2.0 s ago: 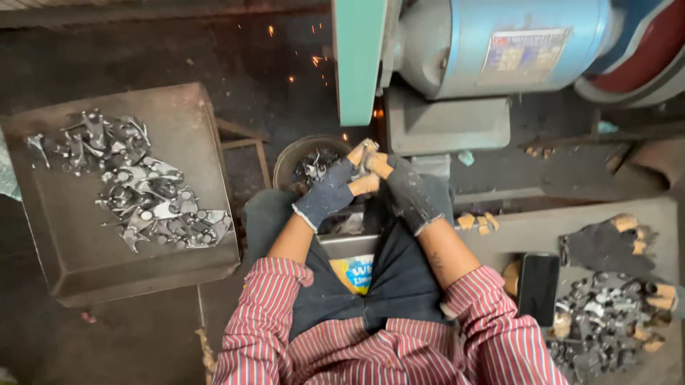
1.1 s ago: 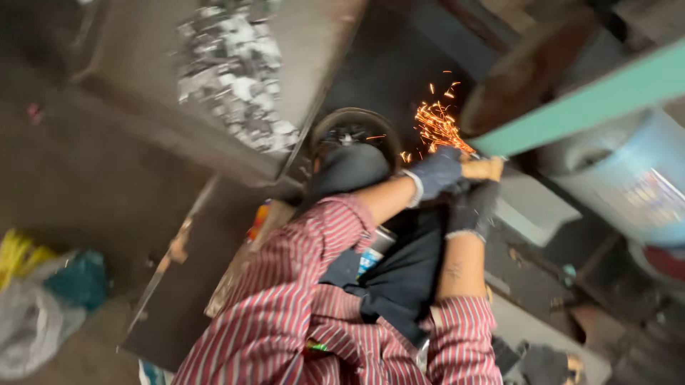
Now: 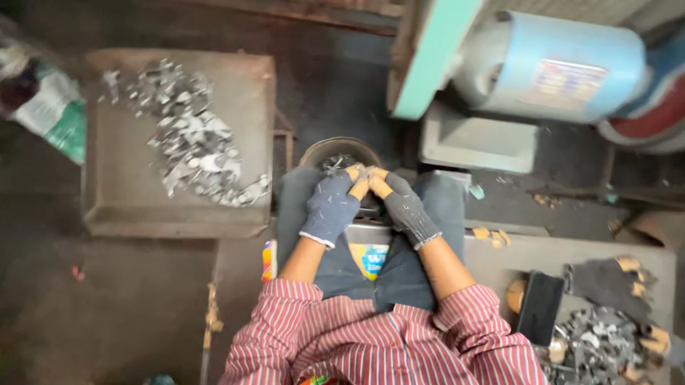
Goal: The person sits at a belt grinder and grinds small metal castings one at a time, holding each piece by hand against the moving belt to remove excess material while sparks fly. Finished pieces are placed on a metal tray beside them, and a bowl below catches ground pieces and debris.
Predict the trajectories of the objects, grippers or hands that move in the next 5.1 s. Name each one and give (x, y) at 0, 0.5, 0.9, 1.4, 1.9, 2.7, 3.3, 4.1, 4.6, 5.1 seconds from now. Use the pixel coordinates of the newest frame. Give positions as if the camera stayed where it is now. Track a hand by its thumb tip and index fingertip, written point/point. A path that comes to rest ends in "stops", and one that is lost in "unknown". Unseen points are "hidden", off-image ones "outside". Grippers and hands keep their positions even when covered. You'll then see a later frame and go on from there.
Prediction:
small forked metal casting: (366, 172) (392, 131) (415, 131) (422, 131) (414, 146) (397, 127) (402, 128) (398, 129) (410, 131) (417, 133)
left hand: (368, 170)/(362, 160) (390, 146)/(384, 142) (406, 136)/(407, 134) (417, 140)/(416, 139) (405, 160)/(409, 148) (397, 137)/(390, 135) (400, 142)/(414, 137) (398, 137)/(397, 134) (413, 139)/(411, 138) (413, 149)/(412, 145)
right hand: (375, 181)/(368, 173) (373, 151)/(373, 141) (415, 138)/(405, 139) (429, 144)/(423, 147) (412, 151)/(419, 137) (409, 131)/(393, 130) (398, 132)/(399, 142) (409, 135)/(402, 137) (427, 139)/(419, 139) (419, 151)/(421, 149)

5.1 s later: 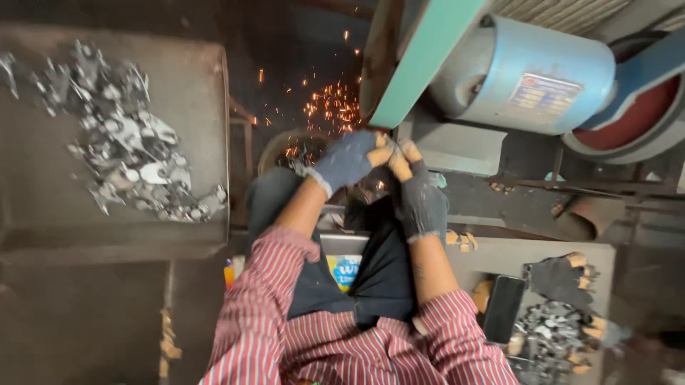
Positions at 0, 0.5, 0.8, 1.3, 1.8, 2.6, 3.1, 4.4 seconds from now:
small forked metal casting: (392, 141) (383, 157) (368, 140) (376, 200) (366, 142) (370, 168) (379, 135) hidden
left hand: (385, 153)/(383, 147) (385, 180)/(391, 156) (371, 159)/(377, 144) (387, 221)/(377, 172) (374, 158)/(381, 145) (379, 192)/(384, 155) (378, 141)/(370, 142) (341, 187)/(335, 167)
right hand: (392, 157)/(394, 153) (389, 179)/(382, 146) (361, 146)/(356, 143) (386, 194)/(363, 183) (358, 163)/(360, 138) (379, 167)/(366, 168) (383, 142)/(375, 144) (349, 177)/(341, 170)

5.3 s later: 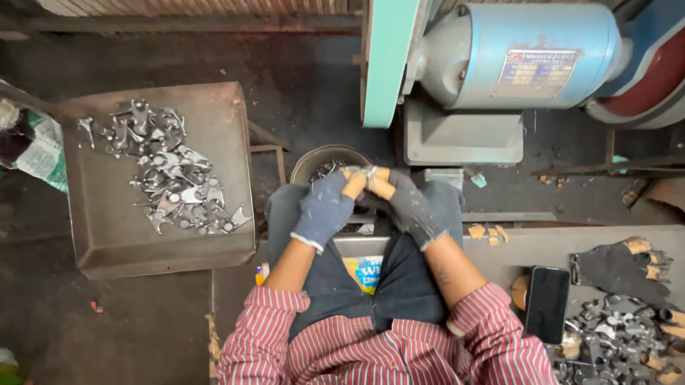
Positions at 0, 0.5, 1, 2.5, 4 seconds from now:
small forked metal casting: (367, 173) (367, 142) (379, 138) (377, 138) (392, 138)
left hand: (358, 181)/(360, 180) (360, 155)/(367, 153) (377, 143)/(376, 142) (380, 147)/(376, 139) (399, 144)/(398, 146)
right hand: (374, 178)/(360, 177) (375, 149)/(368, 152) (389, 140)/(379, 141) (388, 139)/(372, 137) (397, 162)/(409, 139)

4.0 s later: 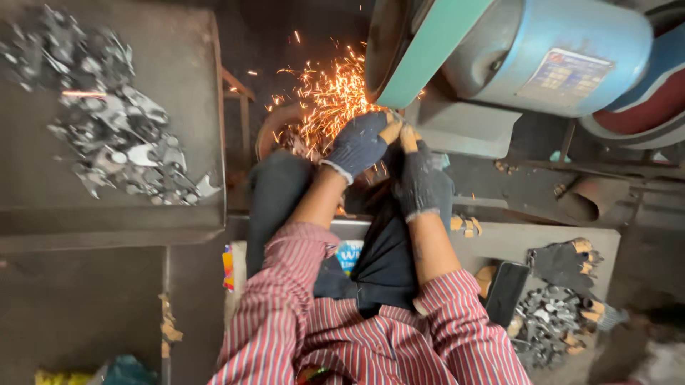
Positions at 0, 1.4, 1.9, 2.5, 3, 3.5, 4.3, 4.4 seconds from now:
small forked metal casting: (395, 117) (382, 153) (382, 147) (371, 127) (388, 138) (399, 115) hidden hidden
left hand: (398, 122)/(394, 123) (373, 174)/(380, 134) (382, 181)/(385, 159) (375, 144)/(380, 132) (389, 154)/(399, 140) (397, 126)/(390, 129) (209, 174)/(204, 164) (207, 171)/(200, 155)
right hand: (393, 143)/(410, 119) (371, 172)/(388, 134) (383, 189)/(389, 140) (377, 124)/(361, 130) (380, 141)/(371, 141) (404, 127)/(396, 123) (368, 169)/(373, 152) (337, 185)/(343, 162)

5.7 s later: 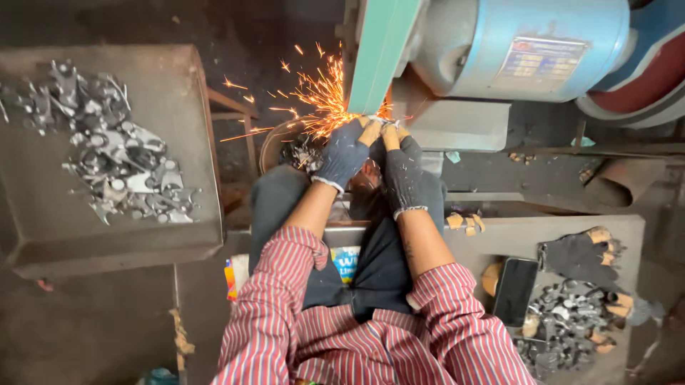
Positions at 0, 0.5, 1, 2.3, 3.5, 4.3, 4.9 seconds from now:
small forked metal casting: (380, 120) (385, 121) (366, 121) (358, 120) (373, 146) (360, 141) (363, 172)
left hand: (375, 123)/(376, 120) (381, 130)/(385, 126) (355, 141)/(358, 129) (351, 127)/(355, 118) (371, 158)/(366, 144) (360, 154)/(364, 132) (375, 197)/(363, 158)
right hand: (386, 125)/(376, 126) (398, 127)/(391, 123) (364, 129)/(356, 126) (358, 123)/(357, 123) (372, 168)/(381, 148) (351, 152)/(357, 133) (359, 177)/(344, 164)

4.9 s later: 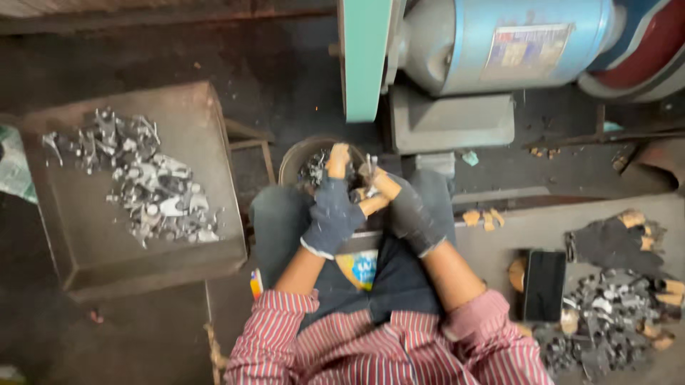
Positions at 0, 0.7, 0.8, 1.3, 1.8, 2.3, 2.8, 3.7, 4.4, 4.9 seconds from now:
small forked metal casting: (369, 176) (361, 139) (364, 154) (365, 157) (376, 123) (396, 115) hidden hidden hidden hidden
small forked metal casting: (205, 234) (205, 234) (205, 234) (205, 234) (205, 234) (205, 234) (262, 195) (355, 130) (367, 128) (389, 151)
left hand: (384, 200)/(368, 164) (361, 152)/(367, 143) (360, 161)/(362, 148) (374, 177)/(373, 142) (372, 130)/(369, 136) (408, 129)/(406, 124) (219, 213)/(216, 201) (361, 135)/(357, 125) (361, 132)/(362, 130) (376, 171)/(372, 148)
right hand: (366, 181)/(352, 172) (360, 157)/(360, 150) (360, 165)/(357, 157) (376, 160)/(367, 161) (376, 132)/(371, 137) (404, 108)/(388, 110) (323, 204)/(323, 184) (364, 123)/(351, 128) (374, 130)/(367, 129) (381, 157)/(397, 133)

